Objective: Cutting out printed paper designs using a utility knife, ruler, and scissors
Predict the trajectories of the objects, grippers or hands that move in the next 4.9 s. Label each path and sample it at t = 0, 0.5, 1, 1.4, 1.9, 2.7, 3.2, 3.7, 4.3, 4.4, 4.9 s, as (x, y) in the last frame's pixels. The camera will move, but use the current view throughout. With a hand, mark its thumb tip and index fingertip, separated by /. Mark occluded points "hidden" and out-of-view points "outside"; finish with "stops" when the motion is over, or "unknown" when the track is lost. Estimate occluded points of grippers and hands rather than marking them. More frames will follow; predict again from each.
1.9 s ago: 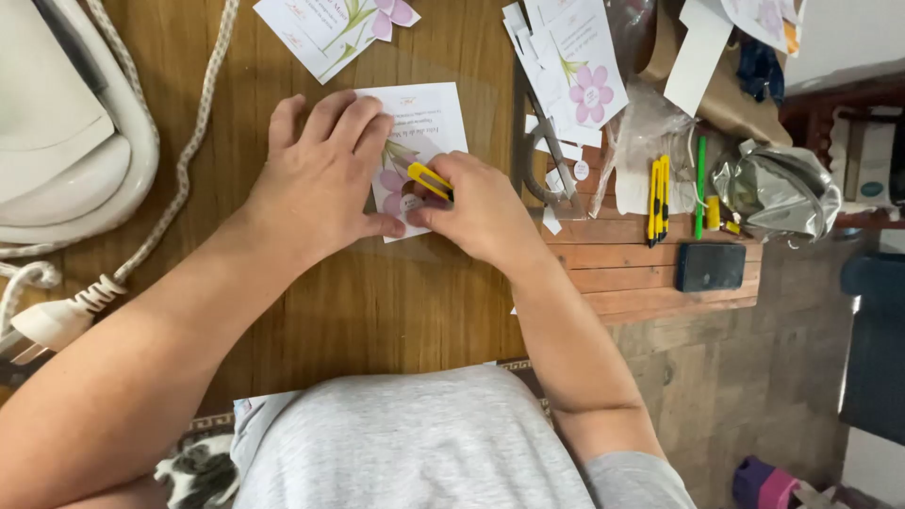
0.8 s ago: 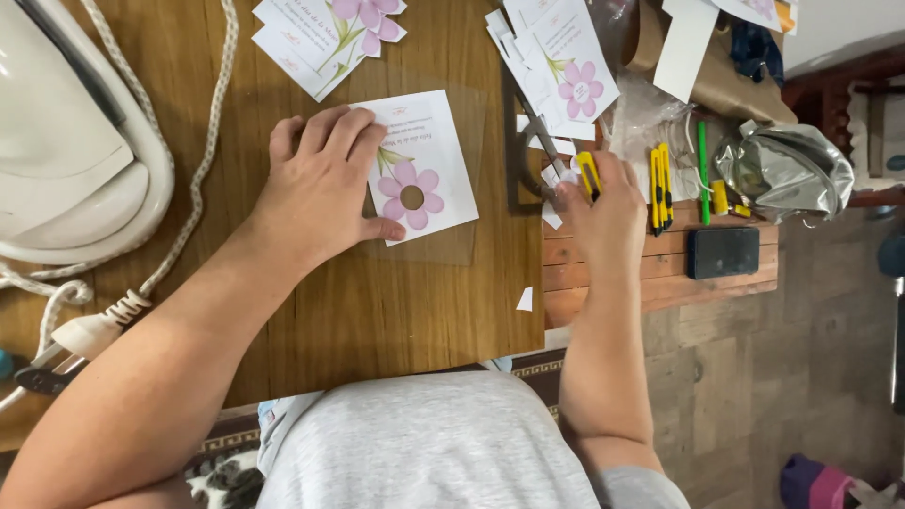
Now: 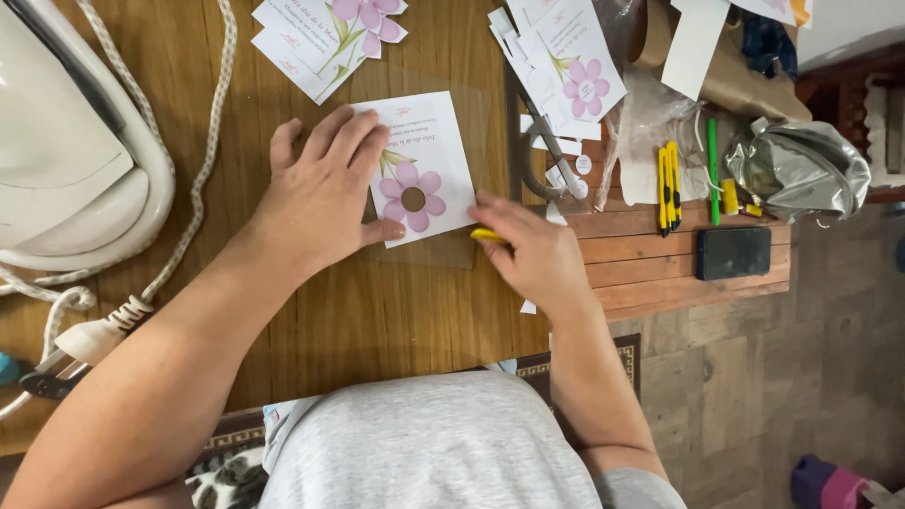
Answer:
yellow utility knife: (488, 235) (462, 263) (511, 224) (549, 212) (438, 223) (428, 225) (425, 226) (429, 227) (453, 236) (457, 237) (505, 215)
white card with pink flower print: (416, 167) (410, 168) (412, 171) (416, 170) (408, 170) (407, 170) (405, 169) (405, 168) (405, 168) (405, 168) (398, 157)
metal set square ruler: (534, 147) (534, 147) (534, 147) (551, 136) (547, 143) stops
left hand: (400, 233)/(379, 137) (407, 221)/(388, 134) (401, 229)/(387, 138) (392, 220)/(391, 140) (399, 230)/(393, 140) (395, 239)/(390, 139) (395, 240)/(389, 140) (393, 239)/(389, 137) (396, 237)/(389, 138) (396, 237)/(389, 138) (407, 218)/(360, 139)
right hand: (479, 238)/(467, 218) (464, 261)/(448, 240) (495, 226)/(494, 197) (523, 210)/(538, 177) (468, 235)/(444, 218) (475, 244)/(433, 222) (465, 240)/(429, 225) (469, 241)/(432, 226) (499, 245)/(456, 235) (496, 242)/(461, 237) (513, 241)/(507, 203)

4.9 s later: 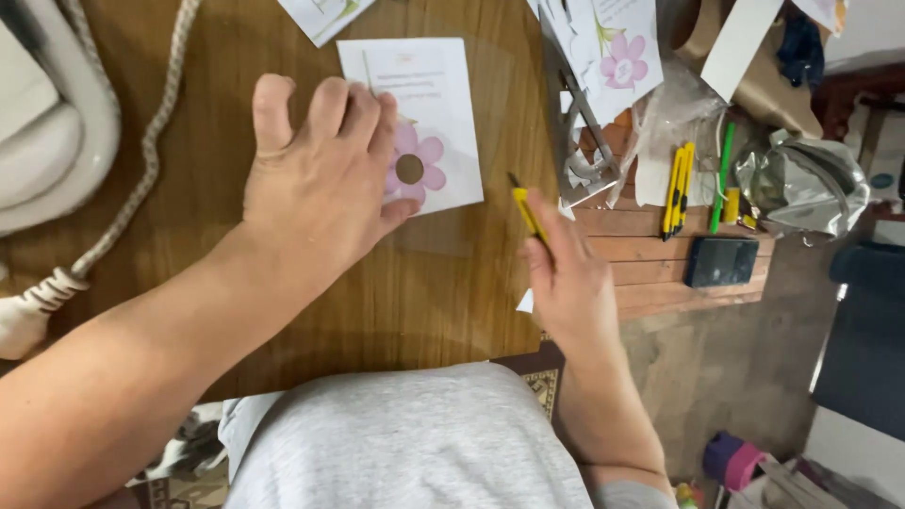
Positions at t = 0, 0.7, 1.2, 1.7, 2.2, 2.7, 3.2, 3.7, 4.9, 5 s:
yellow utility knife: (527, 212) (469, 196) (463, 193) (461, 188) (458, 193) (456, 205) (463, 235) (482, 228) (435, 197) (435, 195)
square white paper scrap: hidden hidden hidden hidden hidden hidden hidden (474, 190) (517, 187) (517, 187)
left hand: (414, 200)/(369, 100) (413, 198)/(399, 109) (415, 197)/(396, 108) (414, 199)/(398, 104) (416, 196)/(398, 105) (420, 197)/(403, 103) (418, 196)/(402, 109) (417, 194)/(398, 108) (399, 191)/(407, 104) (397, 187)/(407, 101)
right hand: (531, 242)/(531, 199) (488, 223)/(474, 190) (484, 221)/(471, 187) (486, 232)/(468, 191) (480, 242)/(463, 198) (467, 257)/(464, 209) (479, 283)/(473, 237) (486, 244)/(483, 197) (471, 221)/(443, 196) (472, 220)/(444, 195)

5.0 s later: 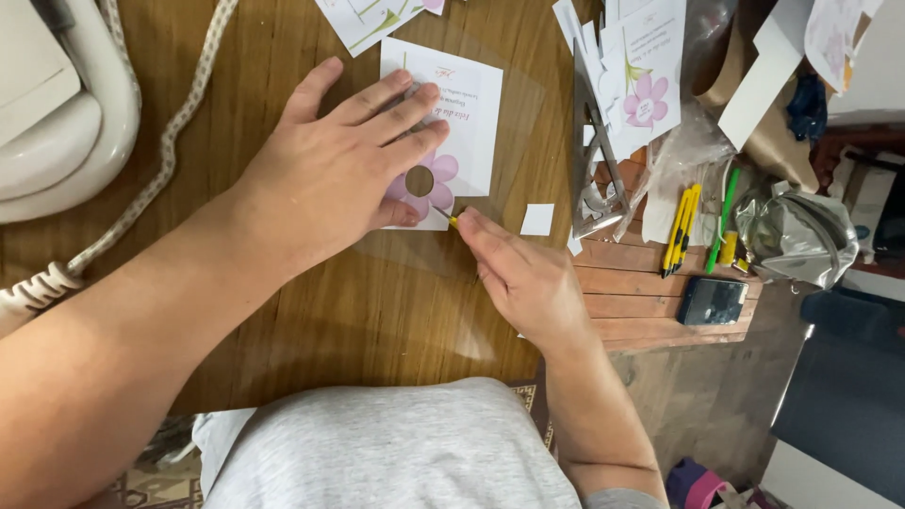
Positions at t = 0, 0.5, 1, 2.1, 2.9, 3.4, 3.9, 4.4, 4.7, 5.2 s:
yellow utility knife: (454, 221) (450, 219) (451, 222) (487, 225) (474, 227) (470, 225) (466, 221) (467, 229) (468, 242) (518, 250)
left hand: (416, 208)/(438, 125) (415, 208)/(435, 126) (416, 211)/(434, 130) (413, 218)/(436, 129) (444, 215)/(424, 125) (433, 221)/(422, 127) (444, 203)/(423, 127) (448, 204)/(426, 121) (438, 219)/(429, 119) (435, 205)/(424, 120)
right hand: (488, 249)/(464, 222) (487, 247)/(459, 221) (505, 246)/(457, 223) (541, 230)/(493, 226) (490, 256)/(481, 225) (489, 256)/(479, 224) (491, 267)/(472, 221) (485, 279)/(475, 230) (483, 303)/(477, 246) (522, 274)/(533, 235)

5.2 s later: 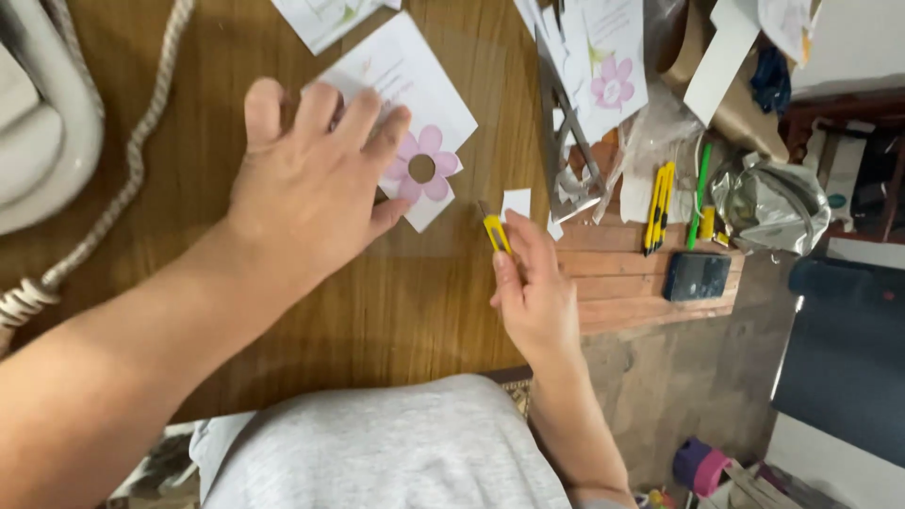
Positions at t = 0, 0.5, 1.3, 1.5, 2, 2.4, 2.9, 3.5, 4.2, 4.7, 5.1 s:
yellow utility knife: (496, 235) (474, 230) (435, 206) (434, 206) (432, 207) (435, 206) (439, 210) (451, 215) (521, 217) (477, 200) (467, 193)
left hand: (410, 196)/(391, 113) (404, 190)/(382, 118) (399, 178)/(383, 113) (399, 184)/(384, 116) (399, 189)/(382, 113) (401, 188)/(383, 109) (404, 183)/(384, 112) (406, 186)/(381, 111) (409, 180)/(381, 118) (416, 237)/(436, 183) (405, 209)/(431, 184)
right hand: (502, 257)/(509, 219) (477, 249)/(473, 219) (462, 238)/(444, 210) (460, 237)/(444, 210) (464, 243)/(439, 211) (465, 241)/(440, 211) (471, 243)/(445, 216) (510, 218)/(456, 216) (520, 234)/(522, 193) (489, 224)/(481, 188) (483, 222)/(472, 185)

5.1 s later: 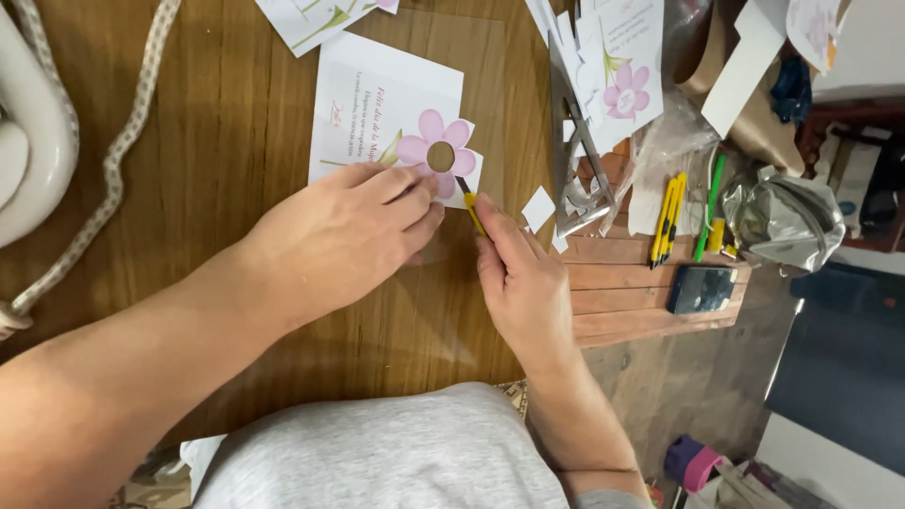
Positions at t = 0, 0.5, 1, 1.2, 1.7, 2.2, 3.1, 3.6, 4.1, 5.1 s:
yellow utility knife: (474, 211) (468, 199) (467, 203) (467, 208) (465, 234) (476, 217) (457, 216) (452, 213) (447, 202) (457, 215)
white card with pink flower print: (392, 124) (391, 122) (391, 124) (392, 122) (396, 124) (369, 133) (384, 125) stops
angular white paper scrap: hidden hidden hidden hidden (476, 200) (480, 186) (516, 201) stops
left hand: (408, 227)/(436, 201) (414, 246)/(439, 200) (423, 248)/(438, 191) (425, 256)/(437, 191) (421, 254)/(446, 198) (430, 264)/(449, 188) (394, 251)/(415, 206) (390, 238)/(416, 203) (389, 244)/(416, 203) (396, 252)/(411, 203)
right hand: (489, 241)/(479, 203) (490, 249)/(477, 202) (490, 254)/(475, 209) (485, 261)/(476, 210) (472, 288)/(476, 239) (481, 246)/(492, 205) (475, 247)/(466, 207) (470, 247)/(461, 205) (473, 254)/(456, 206) (515, 240)/(467, 219)

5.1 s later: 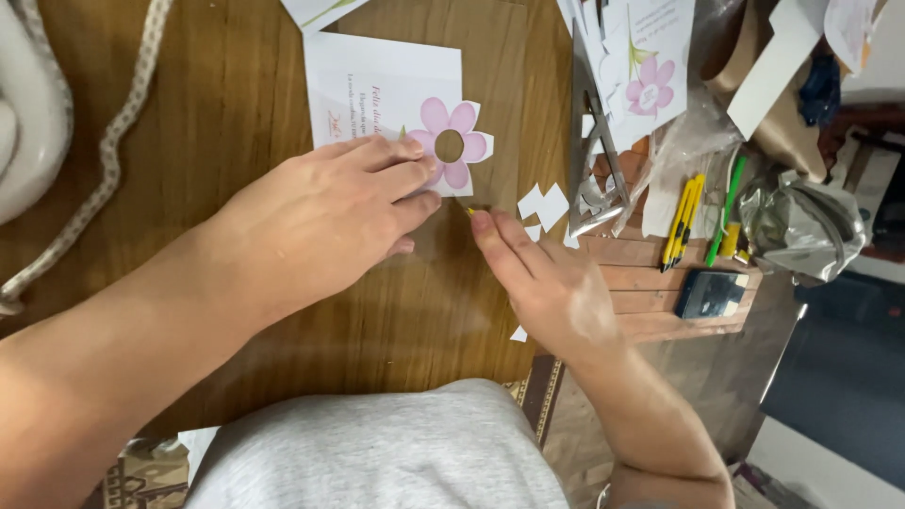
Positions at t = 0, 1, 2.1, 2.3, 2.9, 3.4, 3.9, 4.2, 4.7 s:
yellow utility knife: (471, 212) (484, 197) (462, 175) (462, 172) (466, 179) (463, 197) (513, 202) (468, 196) (586, 226)
white card with pink flower print: (392, 116) (389, 179) (385, 175) (385, 175) (386, 176) (385, 175) (386, 180) (383, 179) (390, 186)
left hand: (406, 249)/(423, 199) (427, 250)/(445, 179) (391, 227)/(432, 188) (389, 228)/(431, 187) (388, 230)/(431, 186) (392, 234)/(435, 186) (403, 252)/(437, 191) (389, 232)/(434, 182) (426, 260)/(440, 174)
right hand: (530, 240)/(481, 217) (500, 228)/(490, 189) (493, 214)/(472, 186) (498, 215)/(474, 185) (505, 218)/(476, 188) (485, 247)/(471, 207) (510, 215)/(527, 165) (484, 212)/(473, 155) (582, 235)/(605, 200)

